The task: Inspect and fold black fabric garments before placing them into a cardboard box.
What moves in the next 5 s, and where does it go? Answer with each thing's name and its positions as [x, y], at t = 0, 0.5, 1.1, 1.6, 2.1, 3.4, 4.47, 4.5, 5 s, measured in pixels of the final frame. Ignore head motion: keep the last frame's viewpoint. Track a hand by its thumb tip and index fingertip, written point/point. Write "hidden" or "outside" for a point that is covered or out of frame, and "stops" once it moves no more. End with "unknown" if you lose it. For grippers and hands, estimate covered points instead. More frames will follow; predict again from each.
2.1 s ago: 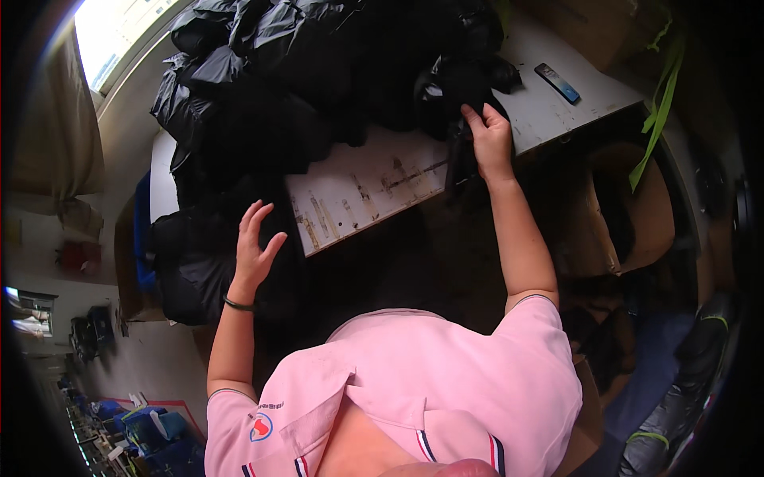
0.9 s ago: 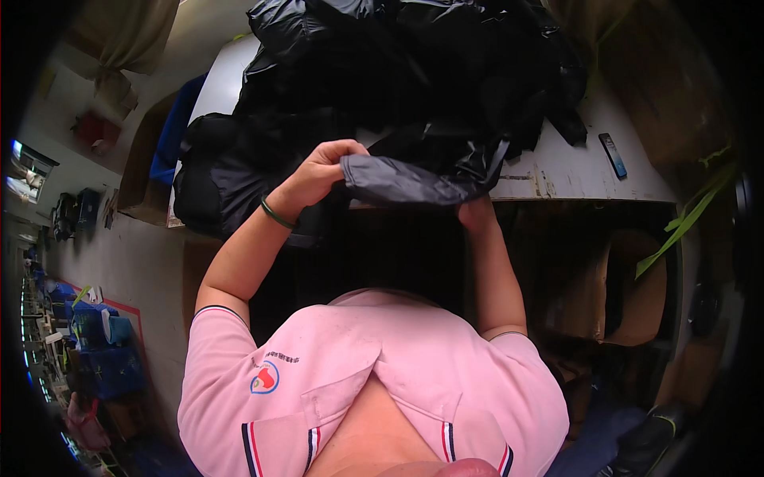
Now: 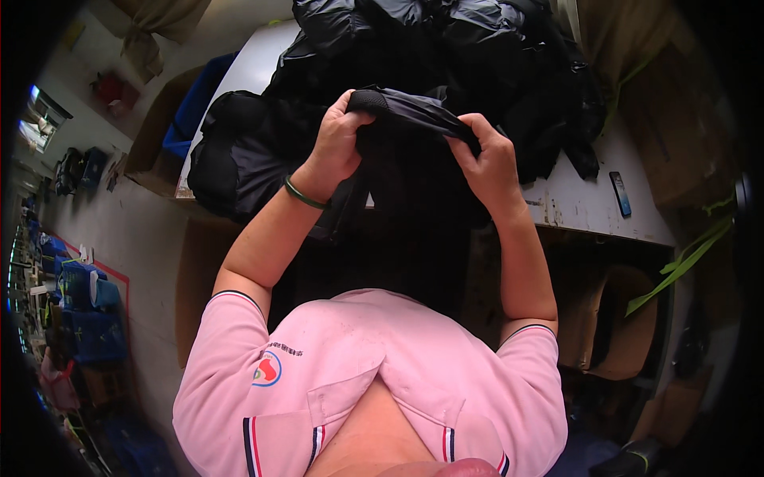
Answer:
black fabric garment: [412, 167] [437, 175] [418, 166] [415, 182] [448, 184] [434, 158] [258, 99] [259, 97] [290, 64]
left hand: [374, 114]/[376, 98] [389, 230]/[431, 199] [393, 103]/[423, 112] [391, 94]/[394, 112] [397, 114]/[391, 125] [414, 141]/[446, 140] [353, 147]/[372, 151] [349, 149]/[369, 153] [301, 121]/[254, 87]
right hand: [450, 139]/[454, 126] [466, 114]/[464, 84] [444, 149]/[454, 120] [463, 166]/[473, 147] [493, 155]/[503, 149] [453, 123]/[460, 121] outside outside outside

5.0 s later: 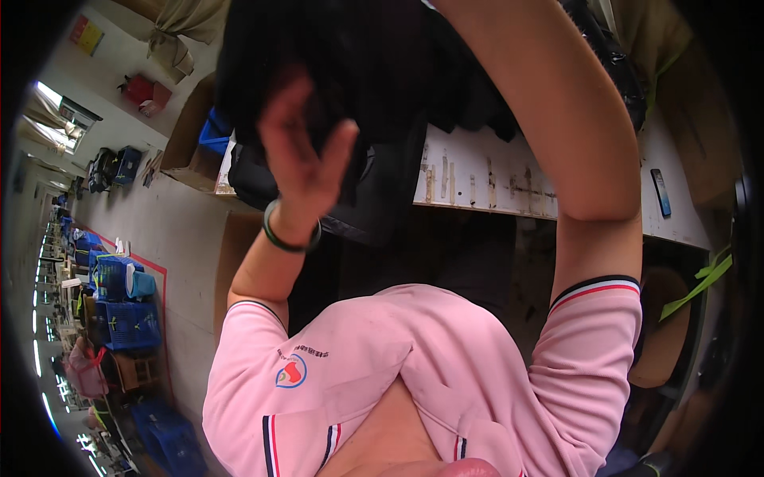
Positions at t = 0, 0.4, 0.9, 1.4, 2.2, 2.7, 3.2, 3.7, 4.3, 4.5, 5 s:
black fabric garment: [334, 60] [336, 45] [347, 82] [402, 62] [372, 67] [357, 67] [304, 103] [336, 166] [340, 187] [338, 183] [286, 242]
stack of flat black garments: [346, 191] [346, 191] [346, 191] [346, 191] [346, 191] [346, 191] [346, 191] [338, 176] [345, 194] [345, 190] [293, 246]
left hand: [353, 120]/[299, 84] [377, 143]/[372, 123] [312, 66]/[318, 63] [299, 127]/[318, 124] [316, 73]/[313, 80] [320, 167]/[325, 175] [260, 115]/[278, 104] [275, 142]/[246, 128] [271, 155]/[276, 165] [273, 163]/[279, 162] [238, 232]/[245, 224]

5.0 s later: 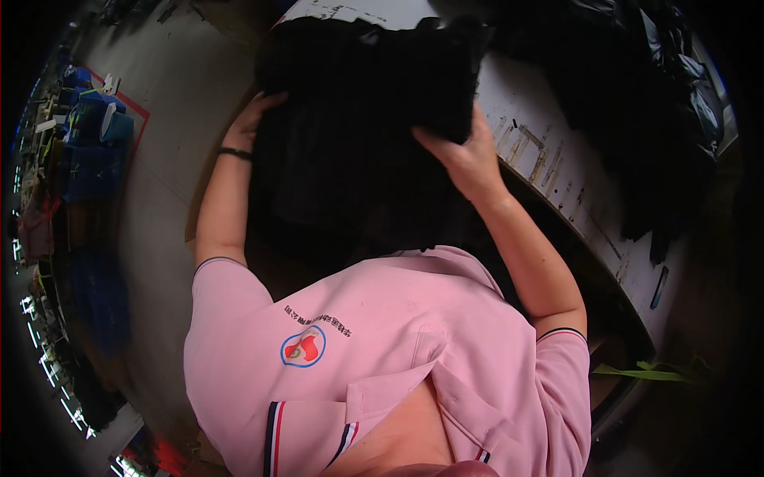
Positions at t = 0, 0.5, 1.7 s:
black fabric garment: [364, 137] [276, 185] hidden
stack of flat black garments: [364, 143] [278, 190] hidden
left hand: [288, 91]/[297, 84] [230, 162]/[228, 152] [554, 103]/[560, 98]
right hand: [422, 132]/[442, 96] [318, 183]/[344, 158] [688, 179]/[704, 184]

